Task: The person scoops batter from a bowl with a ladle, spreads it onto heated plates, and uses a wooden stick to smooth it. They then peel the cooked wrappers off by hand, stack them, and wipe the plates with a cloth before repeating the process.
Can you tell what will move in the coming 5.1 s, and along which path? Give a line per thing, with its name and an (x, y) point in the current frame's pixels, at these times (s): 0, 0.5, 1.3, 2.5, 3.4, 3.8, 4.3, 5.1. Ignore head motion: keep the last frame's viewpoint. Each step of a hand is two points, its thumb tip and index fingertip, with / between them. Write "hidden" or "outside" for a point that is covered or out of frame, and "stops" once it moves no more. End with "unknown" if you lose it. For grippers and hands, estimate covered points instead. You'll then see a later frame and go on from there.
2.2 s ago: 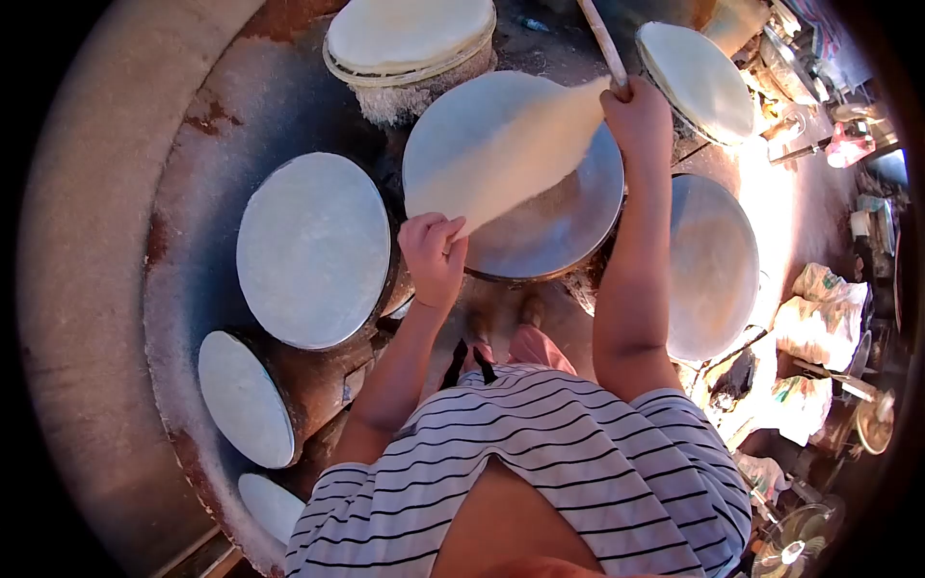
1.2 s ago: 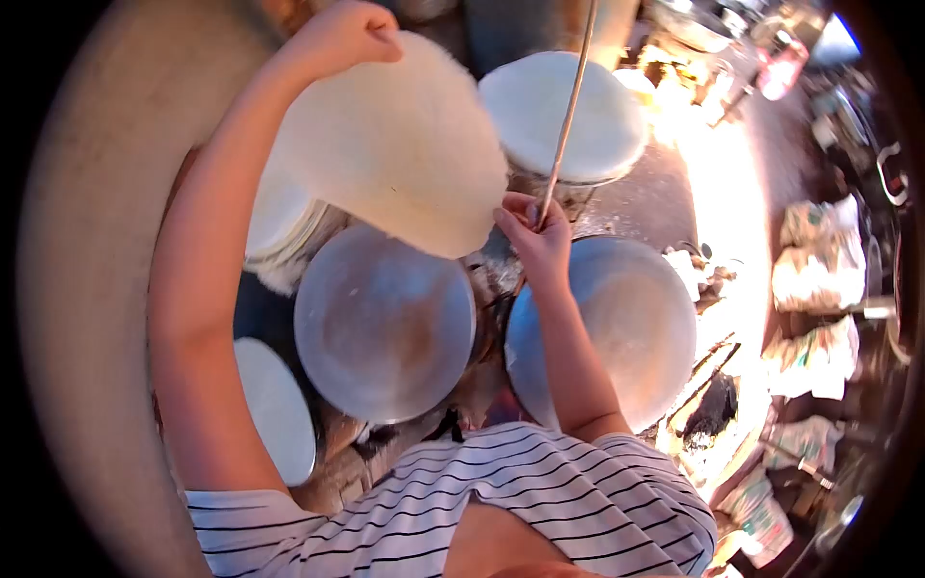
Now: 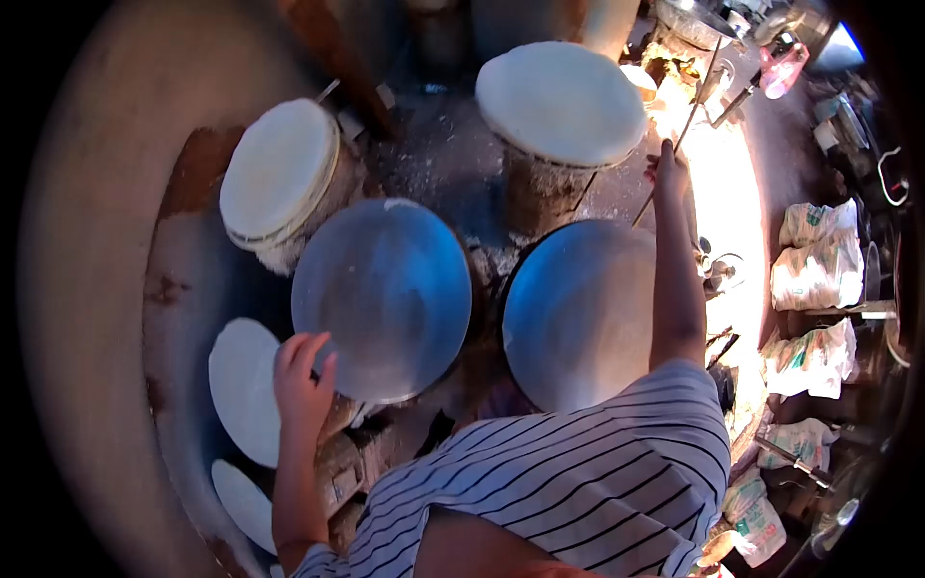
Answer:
long flat wooden stick: (688, 123) (482, 323) (597, 361) (539, 336) (322, 487) (251, 496) (219, 437) (206, 468)
dark wiping cloth: (723, 387) (723, 387) (724, 407) (690, 295) (509, 383) (505, 336) (387, 196) (373, 402)
left hand: (332, 358)/(323, 338) (515, 449)/(525, 448) (606, 456)/(616, 454) (568, 433)/(574, 431) (454, 503)/(454, 500) (363, 511)/(362, 510) (306, 460)/(301, 456) (284, 478)/(280, 477)
right hand: (668, 140)/(648, 159) (632, 421)/(646, 404) (739, 429)/(744, 420) (699, 311)/(702, 299) (522, 384)/(519, 378) (508, 365)/(505, 350) (379, 206)/(377, 192) (377, 428)/(357, 422)

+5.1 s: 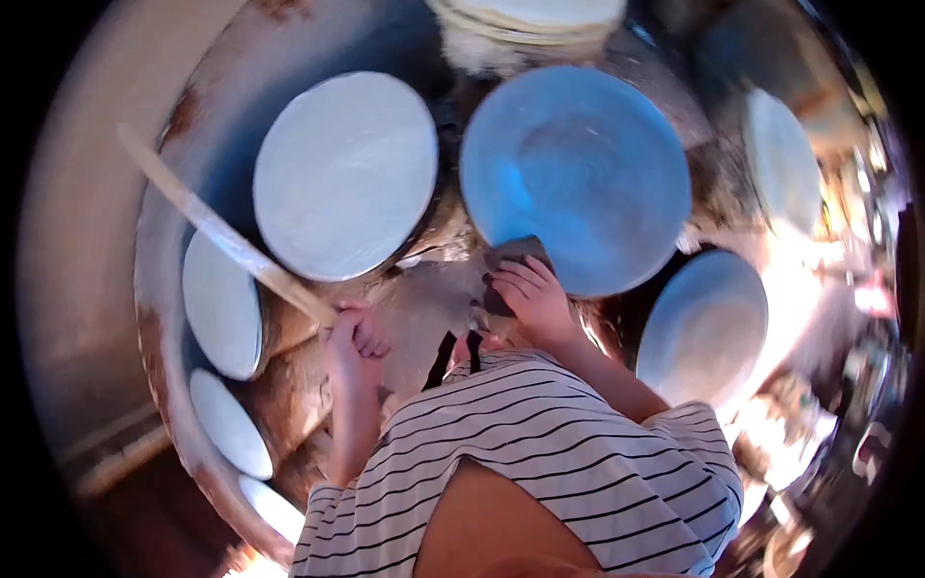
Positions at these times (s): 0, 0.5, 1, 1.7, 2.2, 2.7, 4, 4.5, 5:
long flat wooden stick: (231, 241) (302, 169) (256, 261) (646, 371) (708, 452) (747, 479) (795, 425) (802, 400) (795, 307)
dark wiping cloth: (513, 270) (657, 107) (627, 80) (676, 476) (668, 480) stops
left hand: (356, 309)/(356, 305) (414, 268)/(419, 265) (399, 337)/(402, 333) (564, 453)/(569, 456) (626, 501)/(630, 503) (673, 513)/(669, 511) (771, 465)/(767, 468) (778, 447)/(779, 440) (743, 377)/(738, 372)
right hand: (510, 303)/(499, 285) (657, 112)/(665, 106) (628, 85)/(634, 79) (689, 488)/(690, 471) (668, 507)/(669, 508) (635, 538)/(643, 533) (758, 484)/(757, 480) (777, 454)/(773, 450) (779, 337)/(774, 345)

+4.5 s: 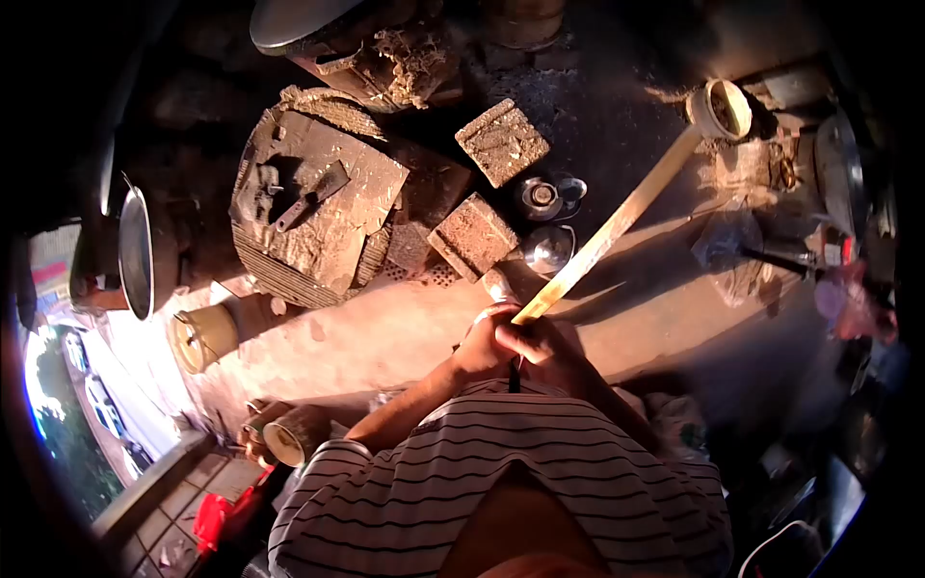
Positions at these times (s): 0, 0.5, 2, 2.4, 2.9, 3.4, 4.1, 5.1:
long flat wooden stick: (607, 234) (636, 109) (618, 145) (623, 121) (607, 101) (532, 136) (383, 243) (119, 268)
dark stove plug with wire handle: hidden hidden (443, 144) (478, 154) (403, 166) (359, 225) (366, 219) (366, 219)
left hand: (522, 339)/(528, 322) (494, 168)/(492, 162) (442, 123)/(442, 125) (471, 158)/(473, 159) (339, 218)/(349, 228) (296, 269)/(299, 267) (296, 292)/(298, 284) (147, 325)/(155, 332)
right hand: (497, 336)/(492, 320) (597, 149)/(588, 164) (597, 189)/(598, 200) (613, 171)/(613, 184) (612, 180)/(611, 194) (563, 248)/(564, 263) (425, 313)/(437, 334) (143, 289)/(153, 271)

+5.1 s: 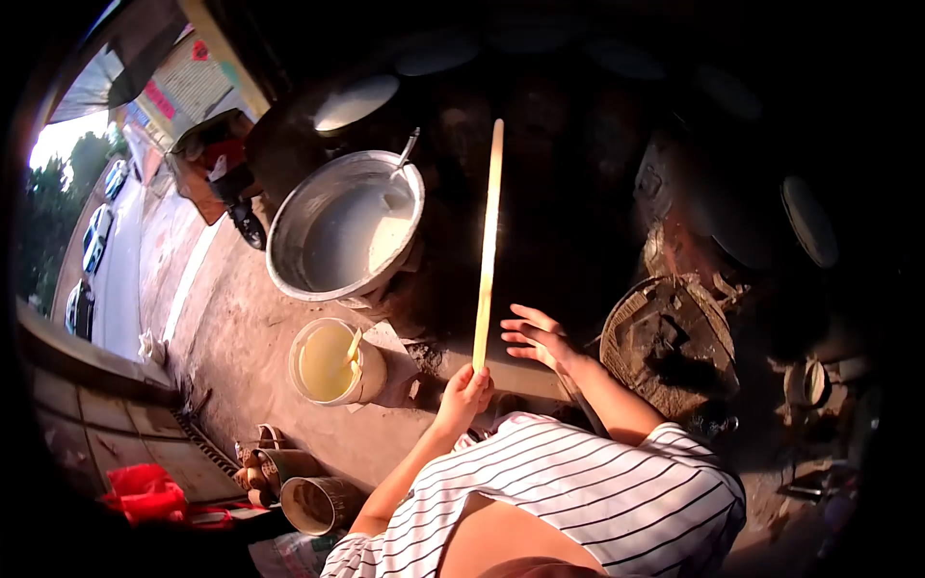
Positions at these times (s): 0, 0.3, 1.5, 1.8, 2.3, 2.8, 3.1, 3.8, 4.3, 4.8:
round cooked wrapper: (624, 61) (624, 61) (531, 27) (532, 25) (531, 22) (530, 22) (530, 19) outside (620, 8) (739, 59)
long flat wooden stick: (488, 257) (484, 167) (576, 30) (581, 35) (561, 42) (559, 46) (598, 28) (576, 0) (673, 21) (772, 86)
left hand: (482, 366)/(484, 383) (491, 271)/(494, 282) (531, 47)/(531, 42) (528, 46)/(529, 42) (529, 44)/(530, 41) (528, 44)/(529, 41) (528, 39)/(527, 36) outside outside (715, 9)/(718, 7)
right hand: (522, 324)/(515, 308) (490, 227)/(482, 229) (586, 54)/(587, 54) (597, 54)/(599, 53) (582, 51)/(582, 48) (582, 55)/(581, 52) (600, 44)/(600, 45) (568, 11)/(571, 10) (646, 32)/(656, 35) (747, 85)/(751, 88)

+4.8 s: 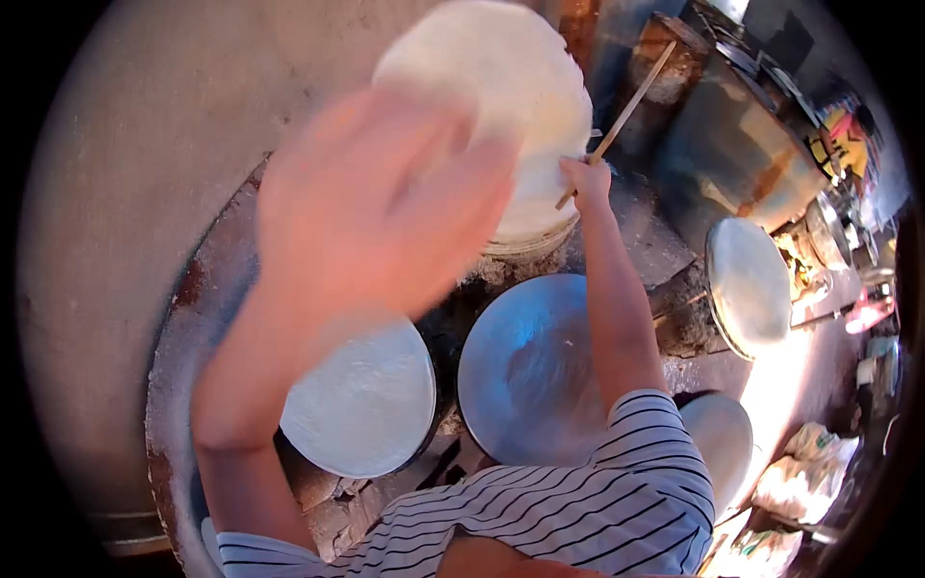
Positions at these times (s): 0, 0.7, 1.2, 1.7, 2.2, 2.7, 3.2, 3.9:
round cooked wrapper: (491, 94) (498, 167) (510, 174) stops
long flat wooden stick: (622, 120) (558, 136) (475, 235) outside outside outside outside outside
left hand: (465, 181)/(487, 146) (291, 435)/(290, 433) outside outside outside outside outside unknown
right hand: (563, 162)/(574, 161) (543, 210)/(548, 211) (505, 311)/(515, 286) outside outside outside outside outside

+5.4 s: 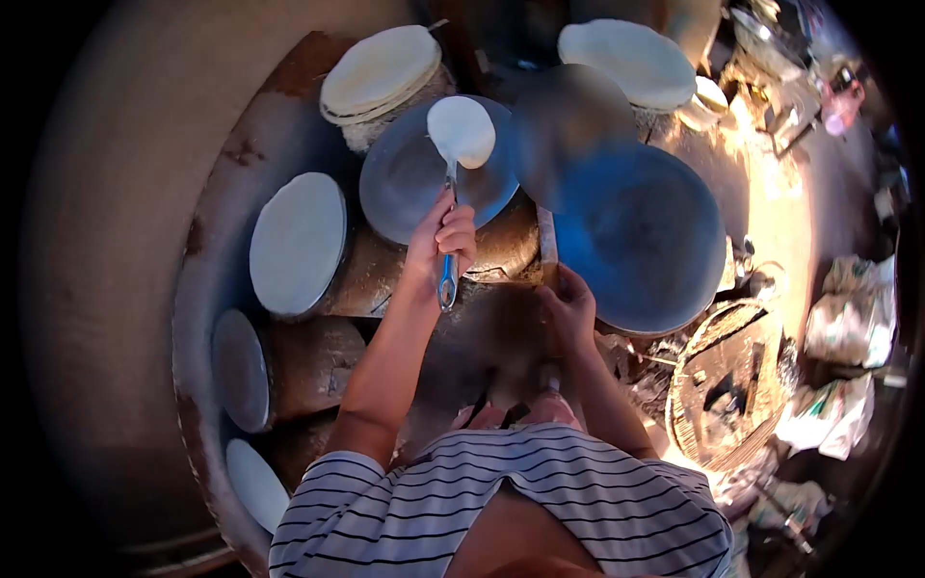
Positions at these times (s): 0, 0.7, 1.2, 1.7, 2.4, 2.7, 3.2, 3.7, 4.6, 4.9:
long flat wooden stick: (548, 246) (489, 171) (465, 133) (461, 155) (479, 125) (434, 123) (437, 131) (465, 137) (447, 171) (450, 178)
metal ladle: (452, 181) (422, 139) (405, 119) (374, 133) (345, 170) (354, 184) (357, 175) (345, 209) (339, 245) (370, 235)
left hand: (446, 189)/(442, 217) (417, 162)/(426, 135) (395, 150)/(401, 123) (364, 165)/(368, 139) (348, 207)/(344, 184) (361, 226)/(354, 200) (357, 230)/(346, 210) (352, 256)/(342, 232) (345, 296)/(335, 270) (372, 285)/(366, 262)
right hand: (542, 290)/(552, 269) (468, 256)/(474, 232) (463, 203)/(465, 179) (456, 221)/(456, 201) (501, 192)/(493, 173) (479, 171)/(466, 161) (497, 163)/(483, 153) (509, 146)/(490, 135) (518, 158)/(499, 152) (539, 180)/(515, 174)

